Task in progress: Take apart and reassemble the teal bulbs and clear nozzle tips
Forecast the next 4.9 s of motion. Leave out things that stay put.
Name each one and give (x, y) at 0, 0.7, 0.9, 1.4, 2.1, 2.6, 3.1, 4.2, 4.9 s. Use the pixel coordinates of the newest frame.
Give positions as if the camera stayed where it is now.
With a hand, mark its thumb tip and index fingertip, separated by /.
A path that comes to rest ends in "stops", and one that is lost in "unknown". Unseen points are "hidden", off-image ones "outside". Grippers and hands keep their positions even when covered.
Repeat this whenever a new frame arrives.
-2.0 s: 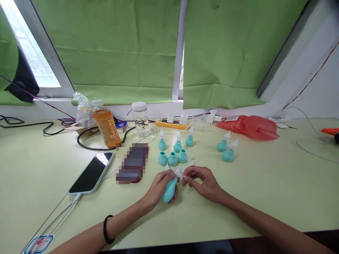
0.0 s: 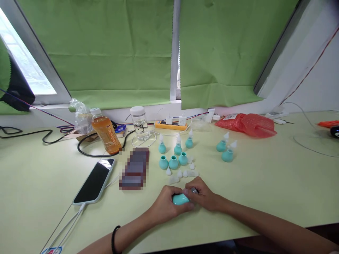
teal bulb: (180, 200) (179, 197) (175, 192) (164, 175) (155, 155) (173, 151) stops
teal bulb: (228, 156) (228, 156) (228, 156) (228, 156) (228, 156) (228, 156) (228, 155) (188, 190) (184, 203)
clear plastic connector: (194, 191) (200, 183) (214, 164) (199, 162) (188, 166) (199, 176) (199, 176) hidden hidden
clear plastic connector: (231, 149) (231, 149) (231, 149) (231, 149) (231, 149) (231, 149) (231, 149) (180, 176) (179, 179)
white nozzle tip: (234, 145) (234, 145) (234, 145) (234, 145) (234, 145) (234, 145) (233, 145) (174, 170) (176, 171)
left hand: (192, 204)/(188, 205) (188, 203)/(187, 196) (181, 193)/(179, 187) (169, 175)/(166, 171) (157, 155)/(158, 147) (174, 148)/(172, 146) (174, 145)/(171, 142) (178, 176)/(181, 171) (178, 173)/(182, 170)
right hand: (183, 191)/(197, 198) (195, 172)/(203, 182) (204, 162)/(212, 169) (193, 163)/(198, 163) (186, 167)/(190, 162) (211, 151)/(212, 149) (226, 153)/(230, 150) (185, 178)/(182, 175) (187, 180)/(183, 180)

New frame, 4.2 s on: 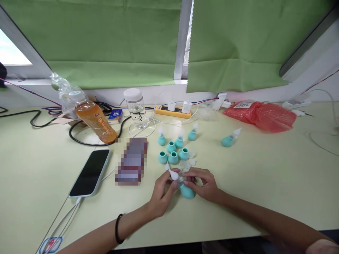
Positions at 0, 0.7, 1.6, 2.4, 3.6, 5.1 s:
teal bulb: (186, 190) (181, 203) (185, 193) (198, 185) (211, 221) (210, 163)
clear plastic connector: (180, 181) (178, 183) (177, 182) (185, 181) (189, 238) hidden
white nozzle tip: (174, 174) (176, 173) (171, 175) (176, 181) hidden hidden
left hand: (178, 181)/(181, 173) (177, 177)/(182, 171) (178, 180)/(177, 177) (177, 185)/(177, 178) (188, 221)/(183, 240) (179, 205)/(180, 196)
right hand: (185, 183)/(182, 180) (187, 185)/(183, 186) (193, 167)/(191, 168) (189, 185)/(185, 180) (209, 237)/(205, 214) (224, 144)/(226, 134)

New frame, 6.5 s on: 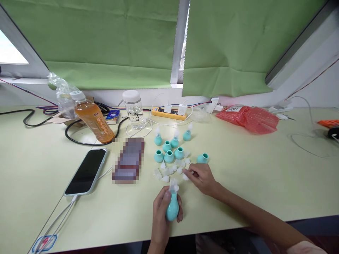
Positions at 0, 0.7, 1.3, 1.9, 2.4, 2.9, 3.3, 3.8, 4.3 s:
teal bulb: (172, 207) (175, 204) (174, 204) (171, 204) (185, 214) (181, 209) (173, 186) (172, 188) (170, 189)
clear plastic connector: (174, 188) (176, 187) (178, 188) (175, 186) (193, 200) (205, 181) (197, 168) hidden hidden
left hand: (172, 191)/(178, 196) (177, 191)/(180, 191) (181, 193)/(179, 193) (177, 194)/(177, 197) (195, 210)/(192, 207) (187, 206)/(189, 197) (175, 190)/(174, 177) (176, 190)/(173, 177) (173, 192)/(169, 179)
right hand: (184, 169)/(193, 178) (182, 189)/(179, 188) (190, 193)/(181, 193) (182, 174)/(179, 176) (185, 190)/(198, 201) (198, 167)/(207, 179) (192, 168)/(198, 167) (193, 159)/(194, 150) (188, 138)/(186, 128)

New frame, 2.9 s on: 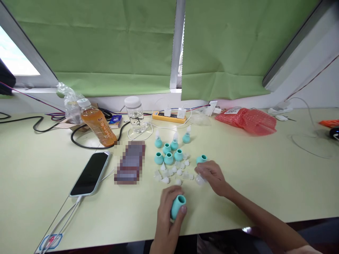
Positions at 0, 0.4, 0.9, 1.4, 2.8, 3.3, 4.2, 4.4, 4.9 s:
teal bulb: (178, 206) (172, 186) (171, 188) (169, 189) stops
teal bulb: (186, 139) (186, 139) (186, 139) (185, 138) (201, 203) (205, 193) (187, 192) (185, 190) (172, 195)
clear plastic connector: (200, 179) (195, 169) hidden hidden hidden hidden hidden hidden hidden
clear plastic connector: hidden hidden (188, 134) hidden (180, 203) (185, 192) (168, 183) (165, 184) (180, 169)
white nozzle tip: (189, 130) (189, 130) (189, 130) (188, 129) (171, 203) (160, 170) hidden hidden hidden
left hand: (184, 204)/(186, 196) (174, 190)/(173, 178) (175, 190)/(172, 178) (171, 192)/(168, 179) (171, 194)/(170, 215) (162, 175)/(160, 171) (176, 188)/(179, 179) (173, 190)/(175, 181) (181, 174)/(183, 184)
right hand: (195, 167)/(203, 179) (191, 169)/(196, 168) (191, 160)/(192, 151) (187, 140)/(185, 131) (197, 219)/(196, 228) (204, 213)/(202, 214) (180, 202)/(175, 185) (178, 199)/(172, 183) (188, 177)/(188, 178)

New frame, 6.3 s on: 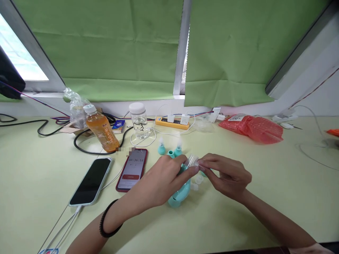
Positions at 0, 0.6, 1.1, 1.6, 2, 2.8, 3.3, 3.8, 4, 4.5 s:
teal bulb: (181, 191) (180, 192) (186, 180) (183, 178) (182, 184) hidden hidden (177, 178) (175, 180) (174, 162)
clear plastic connector: (192, 162) (194, 164) (192, 154) (190, 155) (193, 159) (193, 155) (193, 155) (195, 162) (194, 164) (180, 146)
left hand: (191, 172)/(189, 175) (196, 171)/(187, 181) (195, 162)/(191, 164) (191, 163)/(190, 163) (193, 166)/(187, 171) (195, 162)/(186, 162) (195, 163)/(186, 161) (195, 166)/(187, 170) (194, 169)/(188, 171) (181, 147)/(179, 153)
right hand: (202, 168)/(200, 165) (201, 171)/(201, 169) (201, 161)/(198, 162) (198, 161)/(196, 159) (198, 168)/(201, 164) (199, 162)/(198, 160) (199, 162)/(198, 160) (202, 171)/(201, 171) (202, 173)/(201, 172) (193, 167)/(192, 169)

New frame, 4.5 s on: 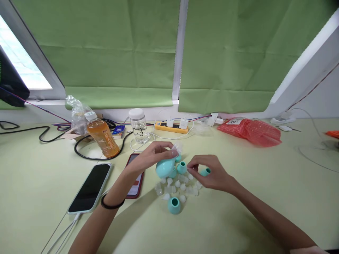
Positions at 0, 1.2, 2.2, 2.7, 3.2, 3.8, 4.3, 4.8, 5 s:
teal bulb: (166, 168) (191, 183) (153, 159) (155, 164) (155, 164) (155, 164) hidden hidden hidden
teal bulb: (160, 154) (160, 154) (160, 154) (161, 154) (164, 147) (180, 174) (175, 176) (171, 163) (175, 163)
clear plastic connector: (176, 151) (201, 179) (198, 165) hidden hidden hidden hidden hidden hidden
white nozzle tip: (160, 145) (160, 145) (160, 145) (161, 144) (159, 131) (196, 169) (190, 169) (187, 169) hidden
left hand: (178, 152)/(176, 158) (202, 195)/(194, 190) (157, 156)/(157, 152) (165, 149)/(163, 141) (163, 136)/(162, 135) (198, 174)/(190, 174) (191, 165)/(192, 167) (179, 157)/(178, 152) (178, 158)/(179, 152)
right hand: (190, 172)/(190, 173) (193, 165)/(206, 180) (198, 169)/(195, 166) (197, 174)/(192, 169) (189, 158)/(188, 153) (193, 160)/(201, 175) (184, 163)/(193, 167) (187, 176)/(188, 168) (186, 175)/(186, 162)

